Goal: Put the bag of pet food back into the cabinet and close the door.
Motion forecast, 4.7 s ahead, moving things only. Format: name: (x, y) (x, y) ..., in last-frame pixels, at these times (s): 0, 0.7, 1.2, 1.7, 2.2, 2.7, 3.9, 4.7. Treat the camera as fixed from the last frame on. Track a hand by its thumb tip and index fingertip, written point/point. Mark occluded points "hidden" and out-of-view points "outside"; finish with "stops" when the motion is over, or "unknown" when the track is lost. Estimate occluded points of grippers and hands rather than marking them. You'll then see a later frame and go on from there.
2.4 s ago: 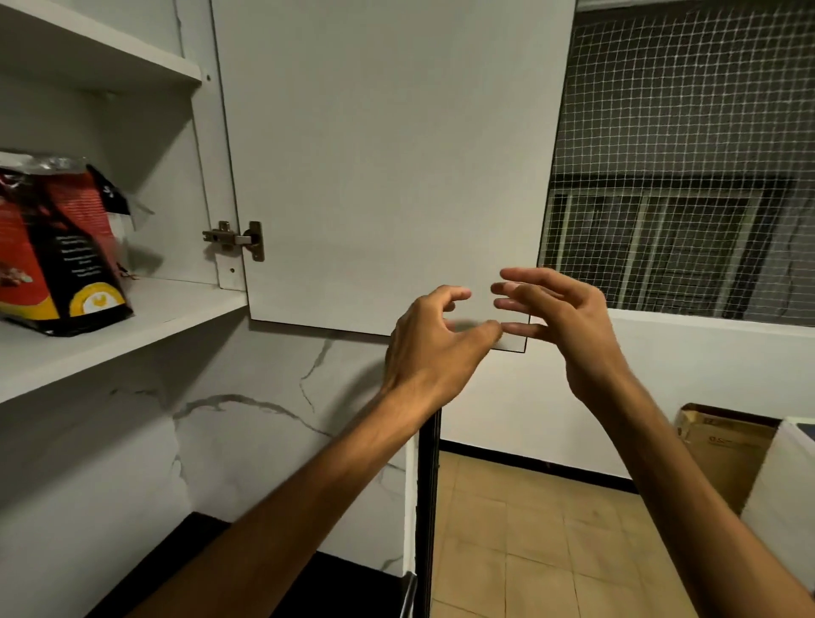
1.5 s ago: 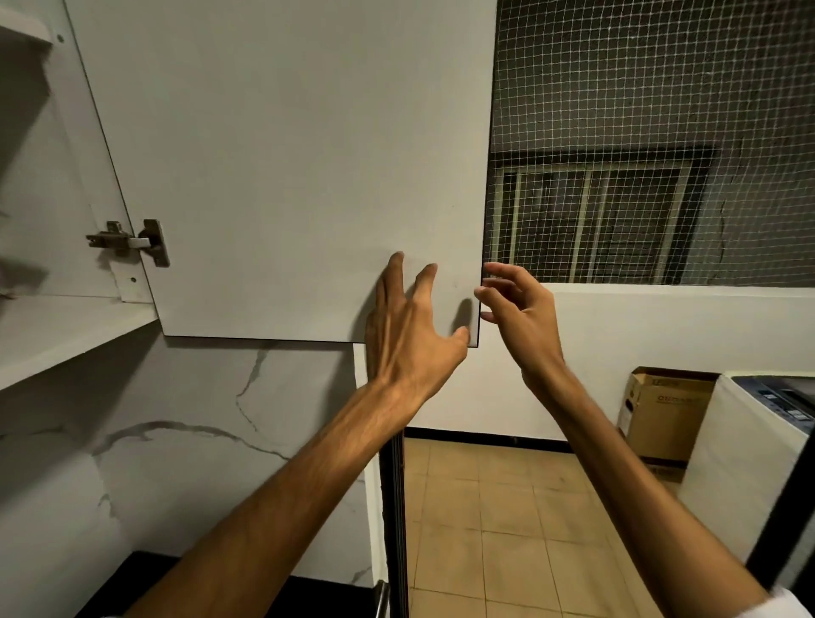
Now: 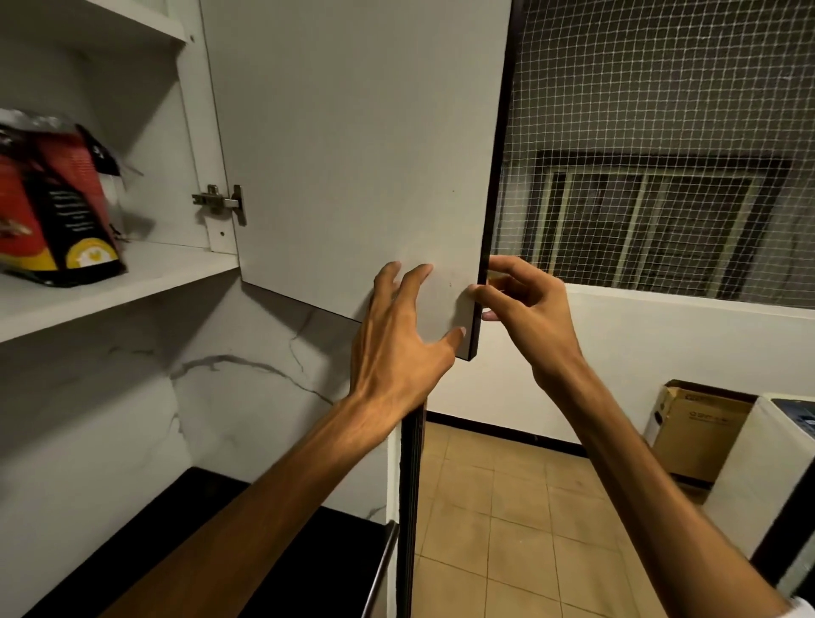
taupe cabinet door: (363, 159) (334, 155) (292, 161) (186, 160) (70, 156) outside outside outside
left hand: (462, 323)/(425, 257) (413, 337)/(376, 275) (331, 364)/(315, 317) (179, 393)/(199, 353) (26, 409)/(89, 375) outside outside outside
right hand: (475, 283)/(477, 259) (433, 298)/(429, 276) (366, 316)/(364, 290) (236, 345)/(236, 302) (72, 358)/(97, 283) outside outside outside

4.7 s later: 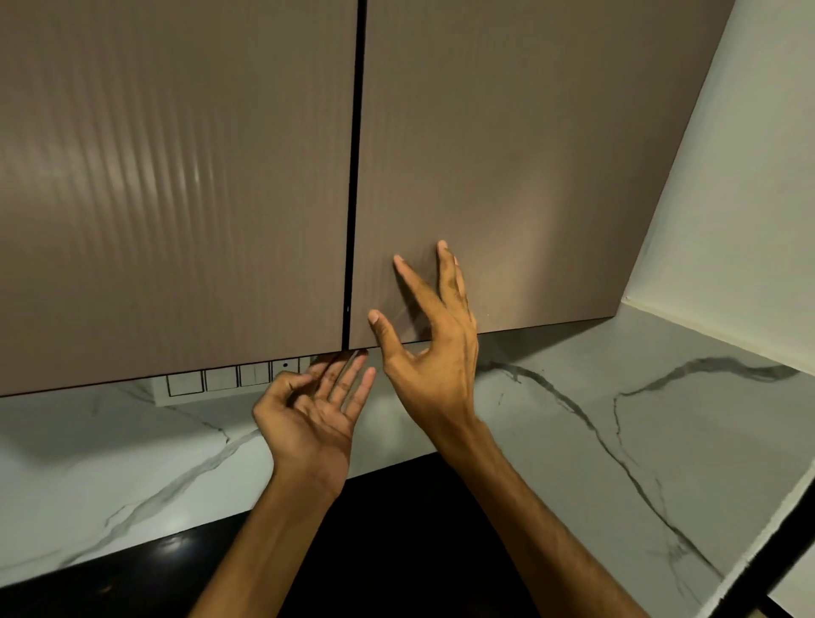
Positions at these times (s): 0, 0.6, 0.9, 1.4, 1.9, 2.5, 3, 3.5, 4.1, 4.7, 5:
taupe cabinet door: (516, 159) (562, 135) stops
taupe cabinet door: (176, 185) (83, 164) (44, 155) outside outside hidden hidden hidden hidden hidden hidden
left hand: (319, 374)/(335, 355) (270, 361)/(263, 364) (279, 381)/(271, 379) (290, 432)/(281, 425) (273, 524)/(274, 522) outside unknown
right hand: (378, 311)/(406, 259) (335, 350)/(361, 294) (324, 361)/(349, 292) (331, 408)/(359, 321) (321, 515)/(348, 381) outside unknown

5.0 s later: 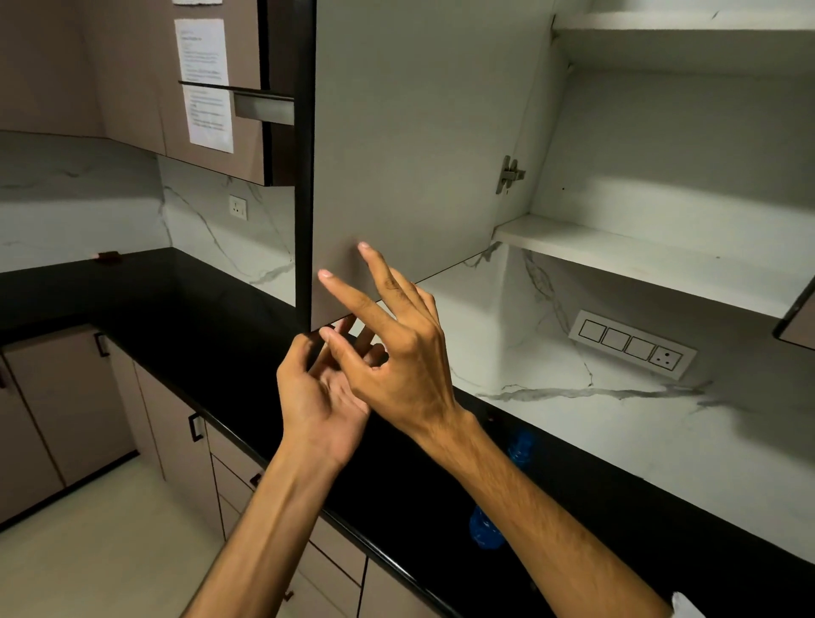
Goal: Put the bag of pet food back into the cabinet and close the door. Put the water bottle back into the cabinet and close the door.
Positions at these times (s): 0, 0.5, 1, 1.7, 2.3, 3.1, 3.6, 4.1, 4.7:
taupe cabinet door: (414, 147) (336, 117) stops
blue plastic water bottle: (493, 510) (493, 510) (493, 510) (493, 510) (493, 510) (491, 494) (490, 489) (505, 457) (551, 369)
left hand: (327, 327)/(362, 319) (411, 359)/(434, 355) (500, 414)/(516, 411) (597, 490)/(604, 493) (565, 521)/(569, 518) (517, 525)/(478, 487) (515, 518)/(487, 490) (529, 487)/(504, 461) (569, 404)/(537, 371)
right hand: (330, 325)/(337, 264) (425, 369)/(441, 318) (517, 423)/(537, 385) (609, 502)/(620, 477) (596, 526)/(604, 506) (513, 497)/(529, 463) (499, 502)/(512, 463) (512, 470)/(522, 435) (554, 374)/(567, 351)

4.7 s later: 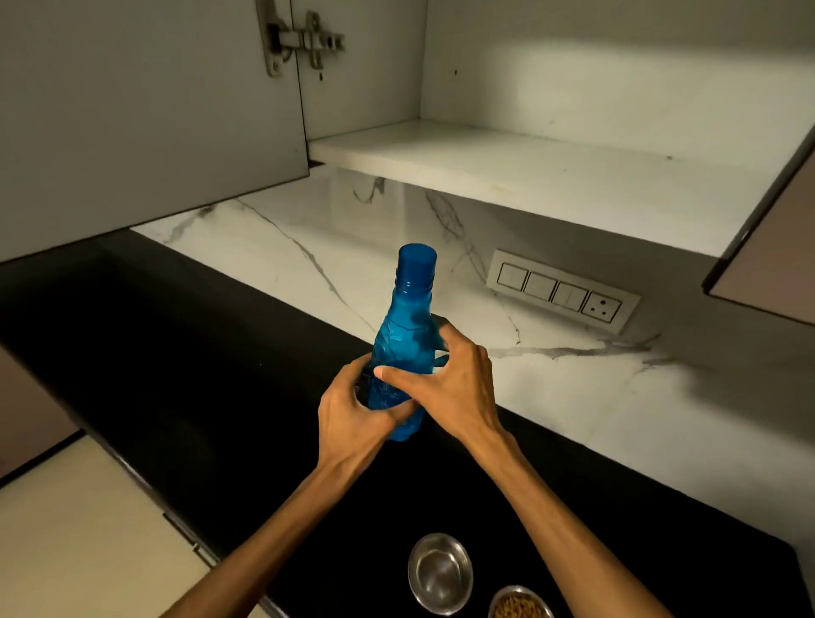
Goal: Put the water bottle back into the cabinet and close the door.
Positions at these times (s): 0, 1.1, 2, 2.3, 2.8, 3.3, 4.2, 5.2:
taupe cabinet door: (146, 108) (146, 108) (146, 108) (146, 108) (146, 108) (146, 108) (146, 108) outside
blue plastic water bottle: (406, 348) outside outside outside outside outside stops
left hand: (416, 399)/(383, 353) (489, 54)/(434, 29) (516, 40)/(468, 24) (518, 47)/(470, 30) (494, 53)/(446, 42) outside/(375, 11) unknown
right hand: (378, 365)/(417, 323) outside outside outside outside outside unknown

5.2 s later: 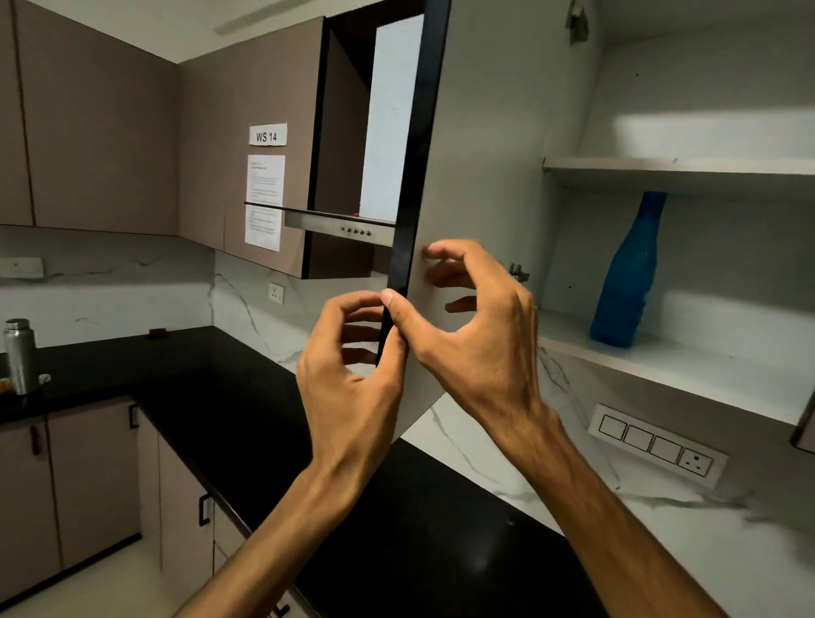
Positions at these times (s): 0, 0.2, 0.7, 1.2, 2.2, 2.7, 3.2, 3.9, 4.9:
taupe cabinet door: (478, 178) (504, 189) (585, 233) (673, 255) (700, 275) (686, 274) (673, 273) (667, 276) (652, 283)
left hand: (399, 321)/(381, 294) (445, 335)/(423, 306) (584, 375)/(557, 341) (749, 423)/(728, 372) outside/(814, 371) (814, 442)/(799, 375) (800, 437)/(786, 373) (794, 432)/(781, 373) (791, 500)/(765, 438)
right hand: (394, 284)/(428, 249) (434, 295)/(474, 255) (576, 319)/(613, 286) (760, 348)/(792, 309) outside outside outside (812, 373)/outside (803, 485)/outside

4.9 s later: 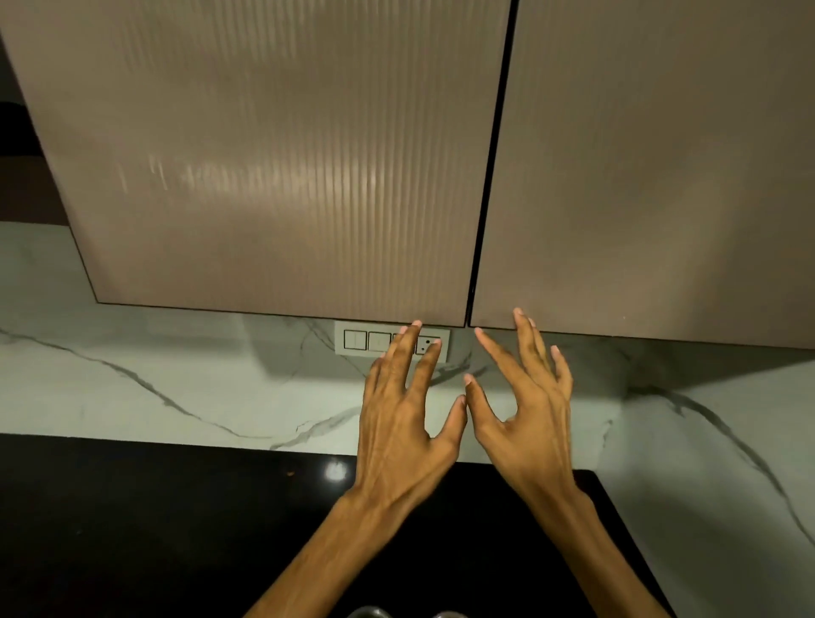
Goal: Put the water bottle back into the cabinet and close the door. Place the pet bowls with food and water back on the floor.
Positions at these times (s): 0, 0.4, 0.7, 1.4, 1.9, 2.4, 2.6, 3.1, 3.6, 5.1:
steel bowl of water: (369, 613) (369, 613) (369, 613) (369, 613) (369, 613) outside outside outside outside outside
steel bowl of kibble: (448, 615) (448, 615) (448, 615) (448, 615) (448, 615) outside outside outside outside outside
left hand: (461, 397)/(436, 334) (462, 507)/(432, 435) (453, 590)/(425, 522) outside outside outside outside outside outside outside
right hand: (470, 375)/(484, 324) (467, 493)/(483, 435) (462, 582)/(476, 522) outside outside outside outside outside outside outside

